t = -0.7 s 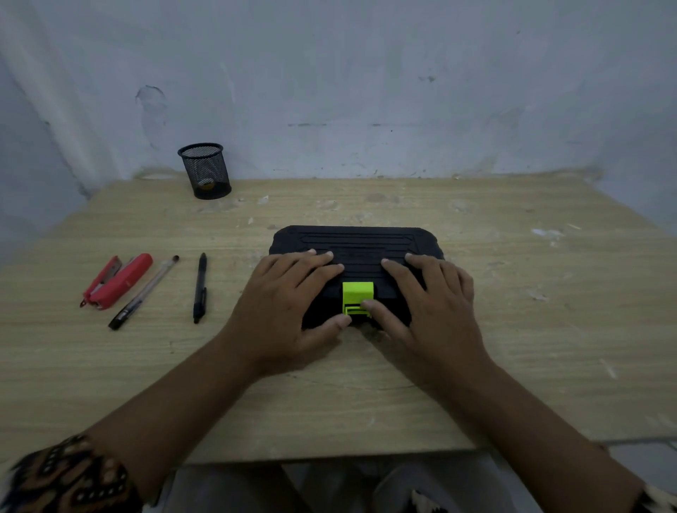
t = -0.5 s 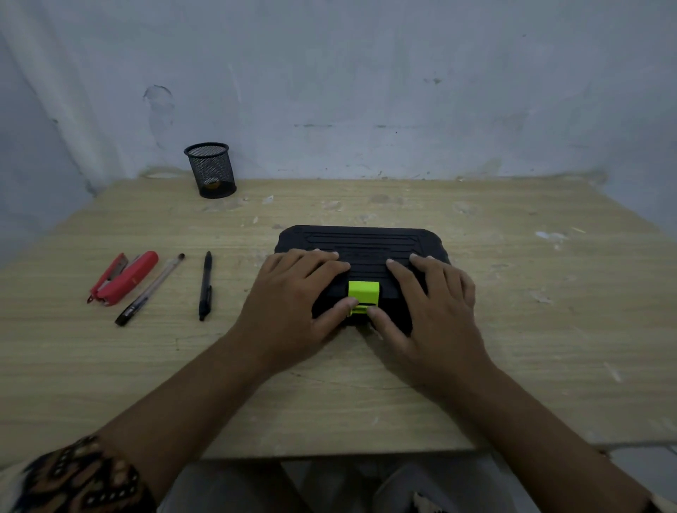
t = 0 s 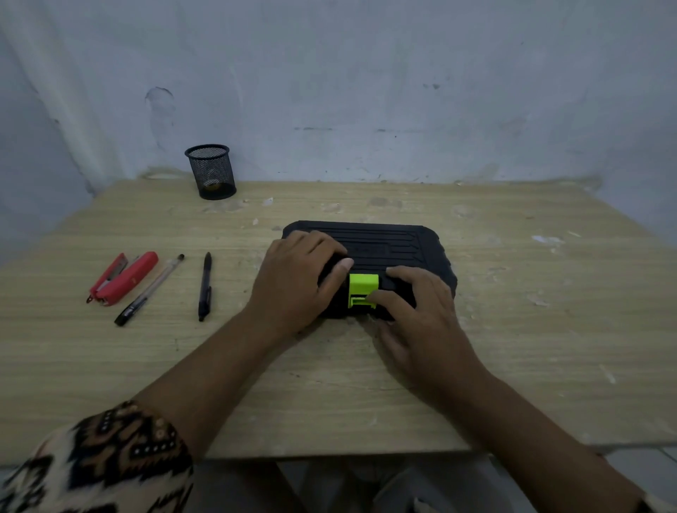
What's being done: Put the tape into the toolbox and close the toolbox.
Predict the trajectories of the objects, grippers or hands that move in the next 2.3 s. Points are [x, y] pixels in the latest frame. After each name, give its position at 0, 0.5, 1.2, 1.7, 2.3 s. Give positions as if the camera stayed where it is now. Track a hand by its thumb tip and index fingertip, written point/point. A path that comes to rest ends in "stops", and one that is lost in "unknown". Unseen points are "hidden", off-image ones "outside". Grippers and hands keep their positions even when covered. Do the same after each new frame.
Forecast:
black toolbox with green latch: [366, 265] [363, 267] [375, 245] [402, 195] [407, 177]
left hand: [348, 260]/[341, 254] [361, 290]/[345, 253] [375, 267]/[361, 228] [402, 210]/[391, 184] [404, 171]/[396, 165]
right hand: [379, 322]/[376, 300] [362, 314]/[380, 267] [377, 290]/[390, 240] [405, 221]/[416, 189] [409, 199]/[419, 165]

